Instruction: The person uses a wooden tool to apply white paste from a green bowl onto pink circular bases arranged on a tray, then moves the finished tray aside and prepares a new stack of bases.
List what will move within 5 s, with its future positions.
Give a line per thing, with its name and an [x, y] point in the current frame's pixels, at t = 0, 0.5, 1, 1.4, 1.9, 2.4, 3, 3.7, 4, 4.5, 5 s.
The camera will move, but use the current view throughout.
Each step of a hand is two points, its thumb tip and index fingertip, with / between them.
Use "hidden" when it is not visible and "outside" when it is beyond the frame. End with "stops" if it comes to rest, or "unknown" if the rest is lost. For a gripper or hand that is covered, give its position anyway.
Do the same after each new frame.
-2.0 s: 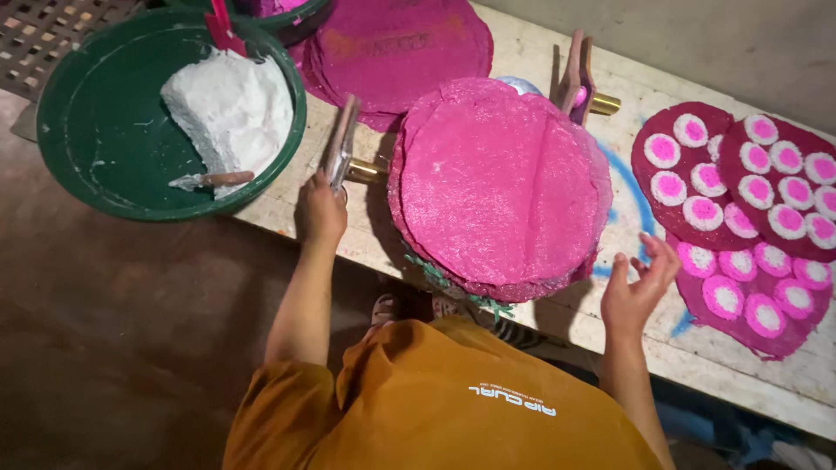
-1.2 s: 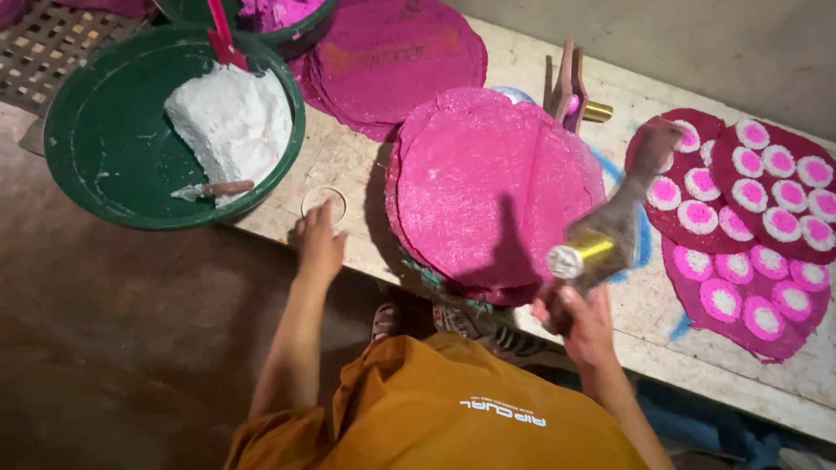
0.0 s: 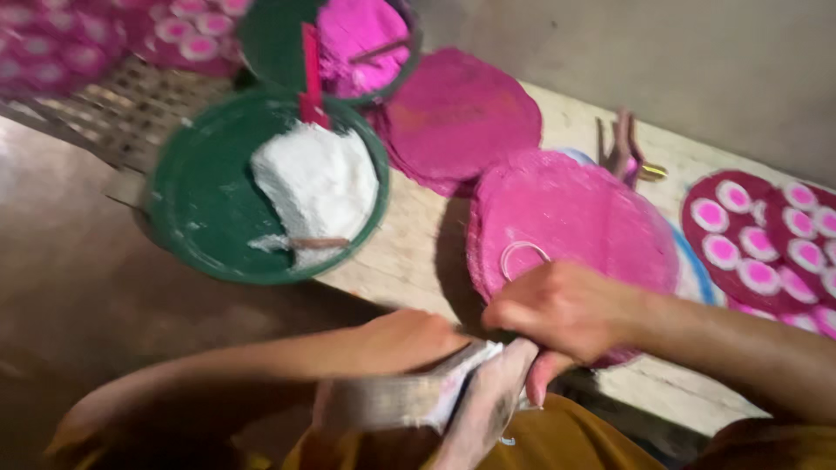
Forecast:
wooden press base with brass barrel: [438, 396] [156, 234] [155, 173] [163, 178] [169, 171] [160, 152] [267, 156] [282, 164] [276, 147] [240, 141] [209, 127]
wooden press plunger with white piston: [490, 398] [320, 269] [159, 88] [161, 113] [170, 107] [164, 88] [302, 128] [318, 129] [317, 102] [289, 82] [233, 64]
wooden-handled knife with white paste: [300, 243] [300, 243] [300, 243] [300, 204] [308, 170] [326, 199] [319, 165] [339, 174] [337, 161] [320, 134] [312, 132]
left hand: [464, 383]/[485, 367] [189, 252]/[213, 250] [193, 178]/[197, 176] [197, 173]/[172, 155] [199, 170]/[172, 149] [187, 145]/[159, 128] [292, 178]/[286, 139] [301, 171]/[298, 136] [301, 168]/[287, 110] [271, 142]/[250, 87] [246, 137]/[232, 105]
right hand: [546, 401]/[513, 327] [348, 253]/[375, 245] [288, 162]/[285, 137] [298, 193]/[302, 195] [290, 164]/[295, 164] [317, 178]/[317, 181] [310, 151]/[302, 142] [330, 159]/[321, 148] [340, 149]/[322, 129] [365, 106]/[348, 101] [346, 122]/[320, 104]

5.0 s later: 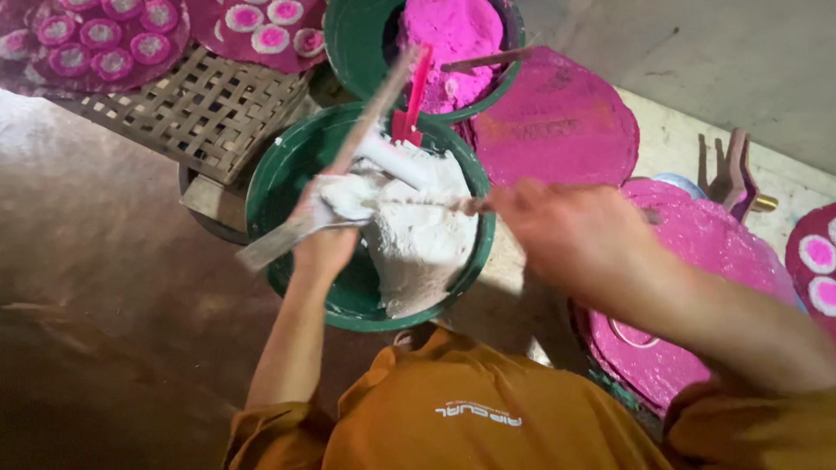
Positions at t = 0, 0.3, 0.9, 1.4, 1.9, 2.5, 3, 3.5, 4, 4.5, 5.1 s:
wooden press base with brass barrel: [336, 202] [347, 189] [346, 190] [318, 224] [302, 201] [552, 338] [714, 388] outside [731, 362] [680, 322] [672, 303]
wooden press plunger with white piston: [363, 133] [363, 112] [350, 122] [378, 142] [326, 106] [717, 409] [793, 401] outside [807, 353] [720, 308] [714, 302]
small white ring mold: [636, 322] [636, 322] [636, 322] [636, 322] [636, 322] hidden hidden [658, 332] stops
wooden-handled knife with white paste: [438, 202] [418, 230] [405, 239] [462, 146] [425, 236] [414, 298] stops
left hand: [373, 211]/[359, 178] [368, 190]/[350, 160] [366, 182]/[323, 139] [347, 261]/[356, 221] [342, 229]/[346, 200] [562, 333]/[564, 327] [764, 431]/[761, 406] [637, 315]/[630, 301] [683, 236]/[746, 226] [613, 216]/[635, 223] [617, 206]/[638, 218]
right hand: [523, 233]/[490, 209] [439, 256]/[423, 222] [435, 268]/[422, 241] [497, 173]/[485, 150] [455, 255]/[440, 221] [724, 417]/[748, 412] outside/[770, 390] outside [827, 384]/[744, 414] [763, 340]/[742, 393] [746, 333]/[735, 362]

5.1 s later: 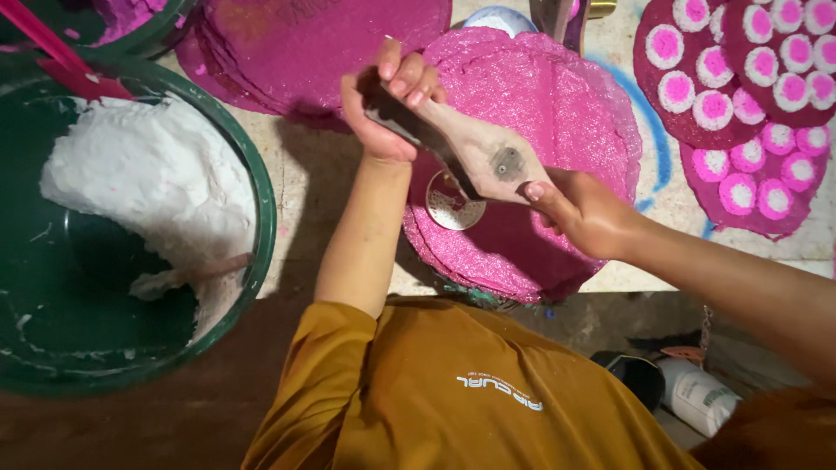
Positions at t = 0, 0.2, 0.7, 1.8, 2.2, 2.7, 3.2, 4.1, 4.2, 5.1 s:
wooden press base with brass barrel: [453, 176] [446, 189] [602, 185] [507, 153] [467, 137] [462, 106] [582, 120] [714, 239] [689, 231] [164, 367]
wooden press plunger with white piston: [494, 159] [481, 167] [663, 187] [545, 119] [492, 106] [492, 87] [622, 105] [753, 248] [718, 254] [423, 386]
small white ring mold: [456, 200] [456, 200] [461, 193] [467, 137] [467, 137] [467, 137] [474, 130] [511, 74] stops
left hand: [351, 73]/[384, 80] [337, 85]/[371, 89] [464, 237]/[452, 140] [392, 2]/[450, 29] [353, 21]/[391, 45] outside/[393, 20] [504, 109]/[460, 70] [642, 230]/[689, 129] [651, 291]/[722, 212] [156, 375]/[173, 322]
right hand: [529, 184]/[536, 210] [521, 191]/[529, 227] [712, 225]/[609, 232] [580, 134]/[568, 190] [527, 122]/[543, 167] [520, 107]/[519, 117] [665, 137]/[627, 181] [734, 308]/[685, 286] [716, 327]/[683, 298] [463, 372]/[480, 330]

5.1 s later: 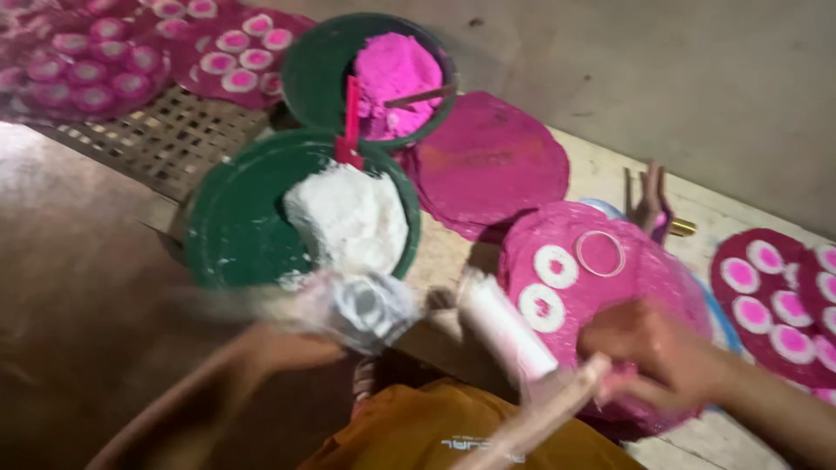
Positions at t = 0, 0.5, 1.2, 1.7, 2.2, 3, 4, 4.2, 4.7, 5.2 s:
wooden press base with brass barrel: [359, 309] [233, 204] [216, 213] [214, 200] [289, 230] [295, 221] [266, 184] [254, 166] [263, 157] [367, 251]
wooden press plunger with white piston: [549, 392] [275, 134] [226, 151] [226, 137] [338, 180] [336, 182] [287, 115] [263, 104] [277, 104] [446, 214]
wooden-handled knife with white paste: [356, 285] [356, 285] [363, 245] [388, 289] [373, 218] [361, 235] [328, 182] [331, 235] [357, 252] [331, 292]
left hand: [357, 309]/[377, 286] [274, 217]/[280, 209] [249, 200]/[230, 183] [250, 194]/[227, 173] [317, 231]/[304, 176] [316, 230]/[307, 180] [283, 180]/[252, 142] [282, 174]/[254, 134] [284, 166]/[263, 140] [367, 294]/[397, 261]
right hand: [595, 375]/[604, 367] [363, 196]/[356, 164] [380, 252]/[364, 242] [423, 281]/[394, 277] [382, 212]/[376, 207] [336, 232]/[332, 218] [330, 203]/[313, 169] [332, 237]/[323, 213] [355, 255]/[346, 234] [472, 204]/[445, 157]

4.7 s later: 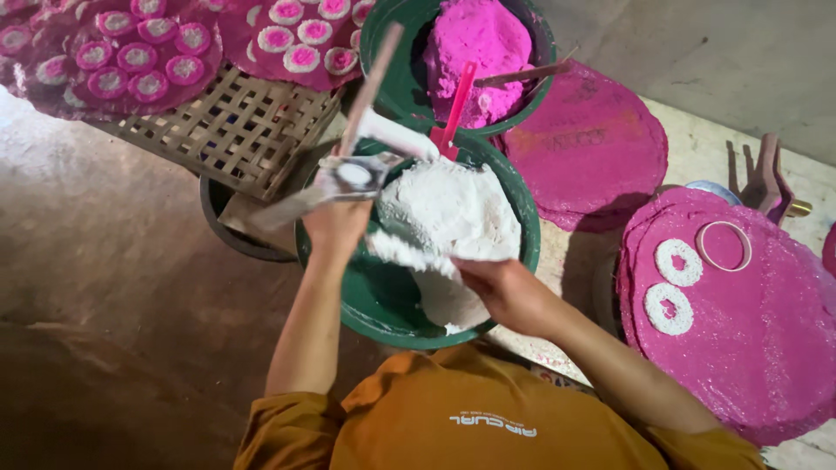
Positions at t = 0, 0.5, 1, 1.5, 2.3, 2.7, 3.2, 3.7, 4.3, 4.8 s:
wooden press base with brass barrel: [350, 179] [494, 283] [628, 379] [812, 339] outside outside [737, 374] [698, 308] [702, 298] [717, 323]
wooden press plunger with white piston: [362, 120] [613, 251] [756, 427] outside outside outside [813, 371] [741, 296] [743, 295] [768, 322]
small white ring mold: [724, 247] [724, 247] [724, 247] [724, 247] [724, 247] [654, 324] stops
wooden-handled knife with white paste: [441, 265] [416, 309] stops
stack of glossy pink round mats: [734, 311] [734, 311] [734, 311] [719, 327] [697, 337] [684, 337] stops
left hand: [374, 187]/[347, 160] [504, 331]/[526, 290] [667, 410]/[685, 398] [709, 247]/[692, 212] [660, 370]/[655, 308] [671, 360]/[683, 284] [703, 255]/[760, 249] [632, 212]/[656, 217] [643, 203]/[664, 216] [669, 230]/[697, 235]
right hand: [470, 283]/[454, 259] [666, 248]/[594, 181] [755, 433]/[780, 397] outside/[821, 385] outside outside outside/[740, 422] [788, 331]/[752, 377] [775, 327]/[757, 360] [812, 360]/[799, 406]

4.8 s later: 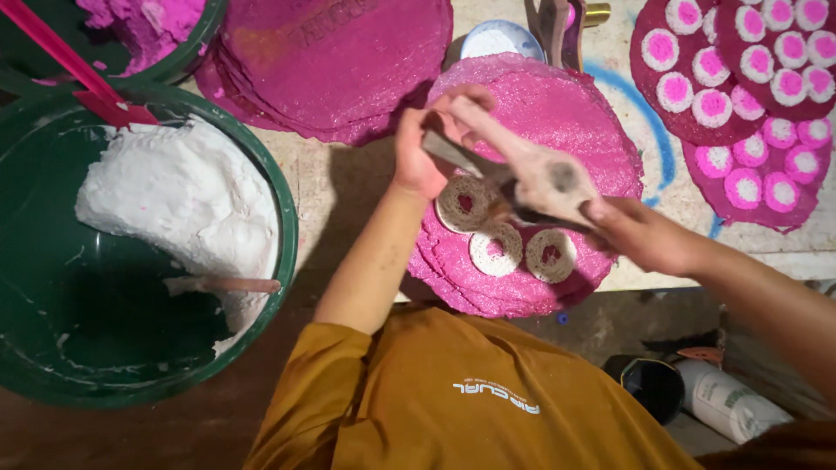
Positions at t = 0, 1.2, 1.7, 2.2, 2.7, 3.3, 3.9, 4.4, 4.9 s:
wooden press base with brass barrel: [507, 196] [570, 180] [491, 137] [491, 117] [522, 145] [689, 186] [679, 229] [568, 419] [83, 394]
wooden press plunger with white piston: [551, 179] [629, 173] [520, 106] [524, 101] [556, 129] [728, 198] [723, 242] [660, 460] [365, 363]
small white ring mold: [465, 204] [492, 149] [486, 144] [486, 144] [486, 144] [504, 144] [522, 100] stops
wooden-handled knife with white paste: [225, 285] [225, 285] [225, 285] [225, 285] [225, 285] [225, 285] [225, 285] [225, 285] [203, 270]
left hand: [425, 106]/[466, 95] [486, 116]/[494, 69] [382, 20]/[415, 43] [409, 24]/[428, 43] [437, 53]/[466, 60] [523, 177]/[508, 100] [652, 262]/[695, 208] [555, 398]/[572, 375] [158, 427]/[196, 376]
right hand: [597, 203]/[598, 245] [651, 206]/[598, 220] [556, 128]/[557, 172] [553, 123]/[554, 128] [600, 143]/[594, 183] [739, 240]/[663, 222] [716, 312]/[703, 279] outside/[681, 411] [419, 311]/[425, 293]

